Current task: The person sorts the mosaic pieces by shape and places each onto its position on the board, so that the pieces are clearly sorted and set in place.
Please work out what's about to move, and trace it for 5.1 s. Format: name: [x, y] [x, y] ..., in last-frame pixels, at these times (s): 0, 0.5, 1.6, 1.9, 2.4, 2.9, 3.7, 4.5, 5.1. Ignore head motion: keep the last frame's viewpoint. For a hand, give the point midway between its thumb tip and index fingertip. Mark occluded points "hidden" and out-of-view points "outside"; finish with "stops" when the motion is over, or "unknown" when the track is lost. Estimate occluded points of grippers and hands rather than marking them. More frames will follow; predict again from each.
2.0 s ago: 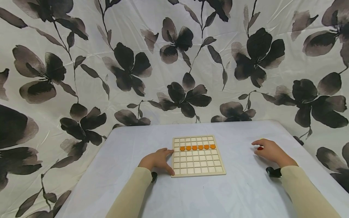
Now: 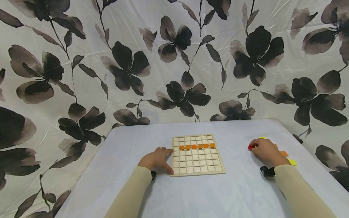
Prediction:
red square tile: [251, 147] [239, 147] [219, 149] [216, 150] stops
right hand: [245, 148] [233, 147] [214, 148] [211, 149] [209, 150] [208, 150] [208, 151] [215, 149] [230, 146]

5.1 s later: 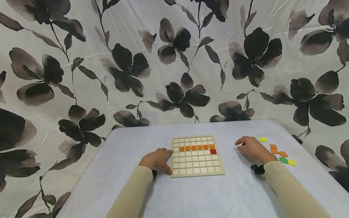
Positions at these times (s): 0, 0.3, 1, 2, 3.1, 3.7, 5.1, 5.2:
orange square tile: [275, 151] hidden hidden hidden [267, 149] [256, 148] [226, 149] [225, 149]
right hand: [230, 146] [238, 145] [252, 143] [266, 149] [260, 149] [248, 148] [219, 148] [218, 149]

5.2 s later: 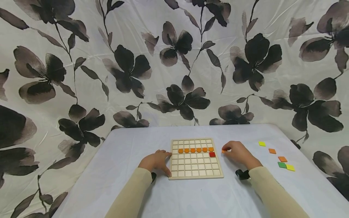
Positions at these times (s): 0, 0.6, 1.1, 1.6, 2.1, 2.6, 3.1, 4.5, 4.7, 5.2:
orange square tile: [224, 151] [218, 151] [211, 152] [208, 153] stops
right hand: [217, 151] [211, 151] [204, 152] [200, 154] [199, 154] [199, 154] [203, 154] [236, 147] [241, 147] [253, 148]

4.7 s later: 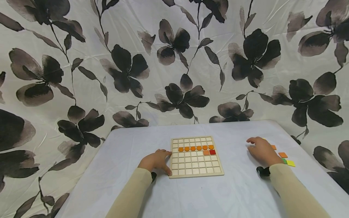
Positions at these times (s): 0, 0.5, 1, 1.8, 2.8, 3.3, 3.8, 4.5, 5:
orange square tile: [274, 147] hidden hidden [270, 146] [261, 145] [252, 146] [244, 146] [231, 147] [222, 149]
right hand: [241, 144] [253, 145] [261, 145] [264, 148] [254, 148] [245, 146] [236, 146] [224, 147] [215, 149]

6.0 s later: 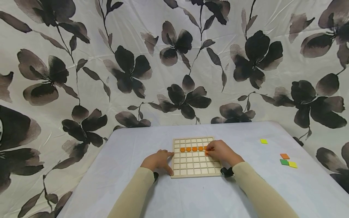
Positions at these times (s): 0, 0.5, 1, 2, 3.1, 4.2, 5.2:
orange square tile: [207, 151] [203, 153] stops
right hand: [201, 150] [196, 152] [194, 153] [194, 153] [208, 151] [232, 153] [258, 158]

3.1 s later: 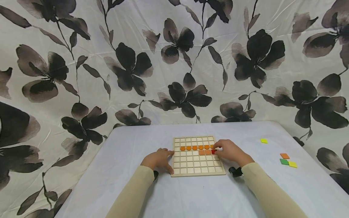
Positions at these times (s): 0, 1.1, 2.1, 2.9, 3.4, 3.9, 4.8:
green square tile: [284, 162] [284, 162] hidden [284, 161] [284, 161] [281, 160] [262, 152]
right hand: [208, 150] [232, 152] [259, 157] [275, 161] [276, 162] [274, 161] [253, 153]

